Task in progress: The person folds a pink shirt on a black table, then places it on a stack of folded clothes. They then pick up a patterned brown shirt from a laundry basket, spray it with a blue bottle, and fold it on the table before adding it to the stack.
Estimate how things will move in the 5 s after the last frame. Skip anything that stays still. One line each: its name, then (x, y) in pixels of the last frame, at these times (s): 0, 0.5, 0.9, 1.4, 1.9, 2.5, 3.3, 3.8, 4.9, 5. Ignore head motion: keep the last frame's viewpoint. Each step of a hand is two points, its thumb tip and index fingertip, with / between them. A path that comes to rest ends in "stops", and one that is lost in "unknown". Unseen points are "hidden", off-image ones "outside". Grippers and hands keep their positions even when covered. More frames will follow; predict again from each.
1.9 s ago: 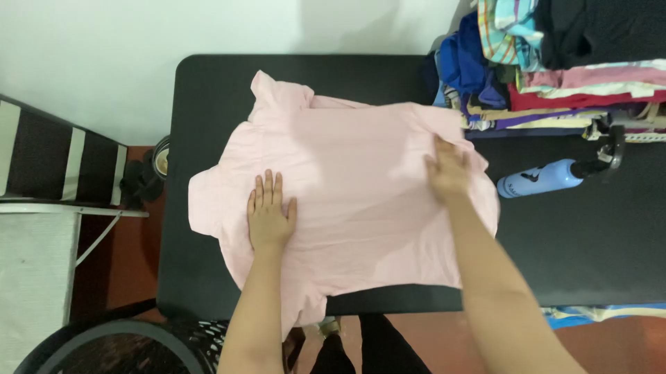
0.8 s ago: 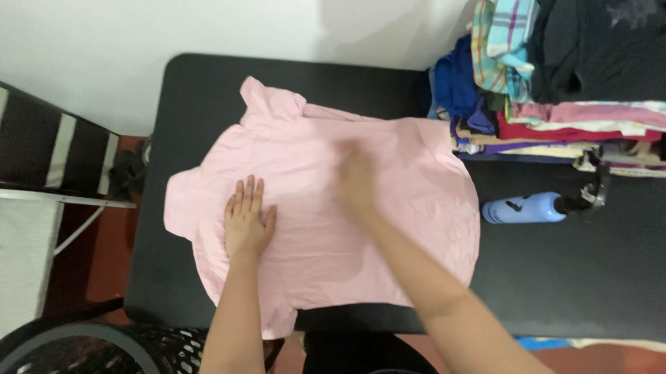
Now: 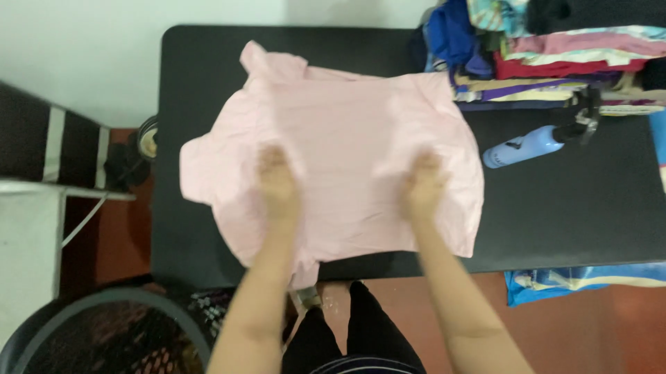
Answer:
pink button-up shirt: (335, 166) (335, 166) (335, 166) (333, 166) (323, 153) (321, 143) stops
left hand: (296, 164)/(278, 149) (239, 197)/(240, 175) (290, 255)/(294, 233) (257, 258)/(276, 246) (235, 237)/(250, 222) (242, 142)/(244, 141) (310, 171)/(311, 147) (312, 178)/(312, 151) (242, 190)/(234, 172) (239, 189)/(224, 169)
right hand: (410, 173)/(423, 153) (433, 202)/(452, 180) (366, 262)/(366, 233) (427, 233)/(412, 226) (458, 208)/(462, 200) (443, 153)/(453, 152) (365, 172)/(365, 146) (431, 164)/(450, 145) (335, 162)/(357, 152) (365, 153)/(378, 142)

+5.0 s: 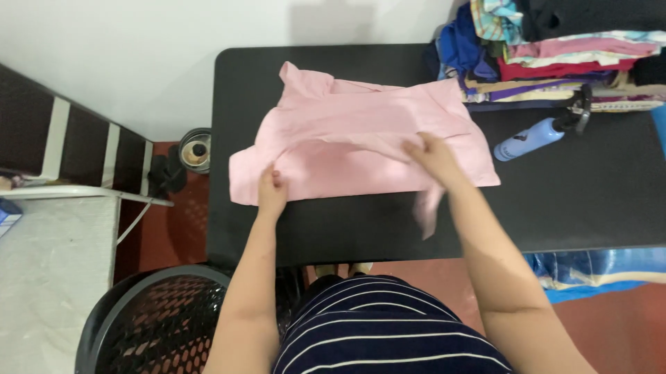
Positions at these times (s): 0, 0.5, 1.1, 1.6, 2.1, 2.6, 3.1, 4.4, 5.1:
pink button-up shirt: (359, 142) (360, 147) (352, 148) (352, 148) (349, 147) (349, 146) (346, 148) (356, 153) (356, 153)
left hand: (286, 184)/(273, 167) (314, 150)/(329, 164) (306, 162)/(313, 166) (305, 170)/(318, 172) (322, 179)/(321, 182) (323, 177)/(323, 179) (305, 175)/(311, 177) (340, 190)/(338, 165) (339, 190)/(339, 165)
right hand: (401, 146)/(411, 139) (420, 156)/(425, 164) (436, 185)/(435, 148) (512, 161)/(508, 156) (484, 172)/(498, 149) (429, 171)/(441, 149) (435, 172)/(450, 153) (398, 170)/(410, 148) (436, 171)/(440, 151)

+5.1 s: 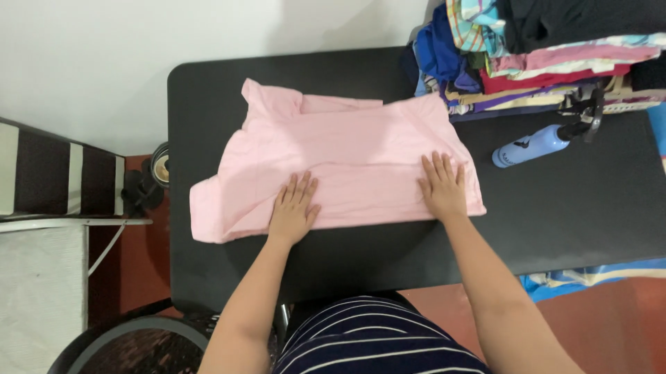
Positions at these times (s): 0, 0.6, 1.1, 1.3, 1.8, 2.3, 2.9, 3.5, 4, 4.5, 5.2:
pink button-up shirt: (335, 166) (330, 180) (324, 188) (330, 202) (333, 211) (332, 218) (332, 215) (347, 205) (344, 208) stops
left hand: (318, 208)/(316, 181) (263, 138)/(244, 129) (253, 156)/(249, 149) (258, 208)/(253, 202) (280, 206)/(266, 189) (281, 247)/(283, 242) (275, 221)/(276, 224) (291, 200)/(286, 197) (291, 208)/(281, 197) (314, 210)/(313, 189) (330, 212)/(329, 189)
right hand: (419, 180)/(423, 158) (408, 142)/(404, 130) (425, 129)/(421, 127) (445, 179)/(442, 173) (415, 184)/(404, 176) (316, 186)/(304, 181) (399, 195)/(403, 172) (469, 163)/(474, 148) (477, 179)/(479, 160) (427, 190)/(438, 167) (363, 196)/(366, 173)

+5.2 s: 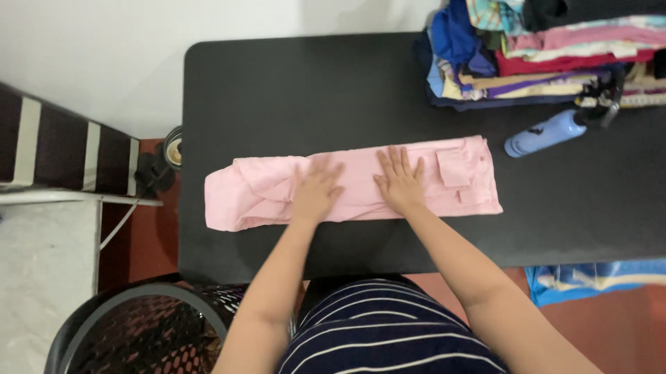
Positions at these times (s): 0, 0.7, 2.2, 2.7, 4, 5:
pink button-up shirt: (352, 185) (352, 185) (322, 209) (323, 209) (320, 206) (346, 178)
left hand: (342, 190)/(342, 168) (340, 186)/(338, 164) (277, 202)/(287, 202) (292, 205)/(272, 187) (294, 204)/(274, 185) (280, 205)/(272, 205)
right hand: (376, 177)/(380, 154) (435, 163)/(441, 154) (304, 238)/(291, 213) (343, 213)/(340, 187) (358, 189)/(365, 165) (411, 179)/(415, 173)

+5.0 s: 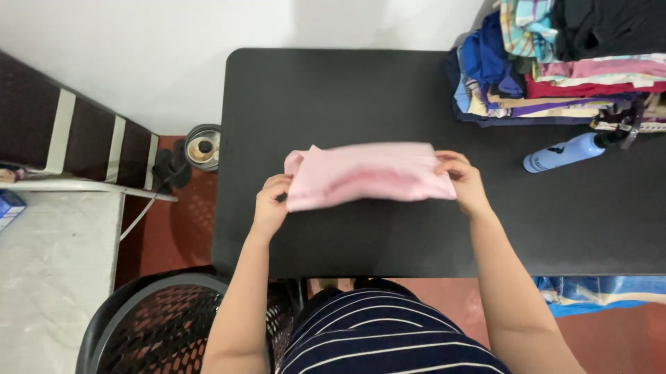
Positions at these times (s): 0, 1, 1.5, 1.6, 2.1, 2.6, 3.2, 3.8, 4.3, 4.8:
pink button-up shirt: (369, 175) (372, 187) (391, 174) (413, 163) outside outside outside outside stops
left hand: (303, 197)/(296, 196) (325, 182)/(296, 166) (344, 160)/(326, 158) (362, 146)/(344, 144) outside outside outside outside outside (478, 64)/outside
right hand: (431, 179)/(435, 174) (428, 178)/(448, 161) (447, 167)/(460, 163) (472, 159)/(486, 152) outside outside outside outside outside (588, 29)/outside

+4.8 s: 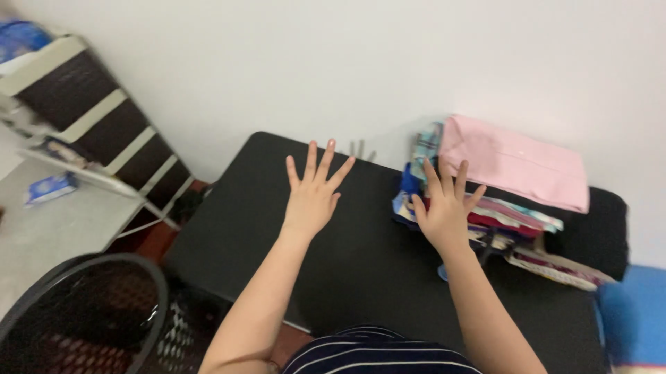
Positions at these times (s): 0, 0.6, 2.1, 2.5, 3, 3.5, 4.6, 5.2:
left hand: (336, 195)/(353, 158) (160, 264)/(134, 224) outside outside outside outside outside outside
right hand: (413, 194)/(427, 163) (292, 211)/(283, 175) outside outside outside/(43, 366) outside outside outside

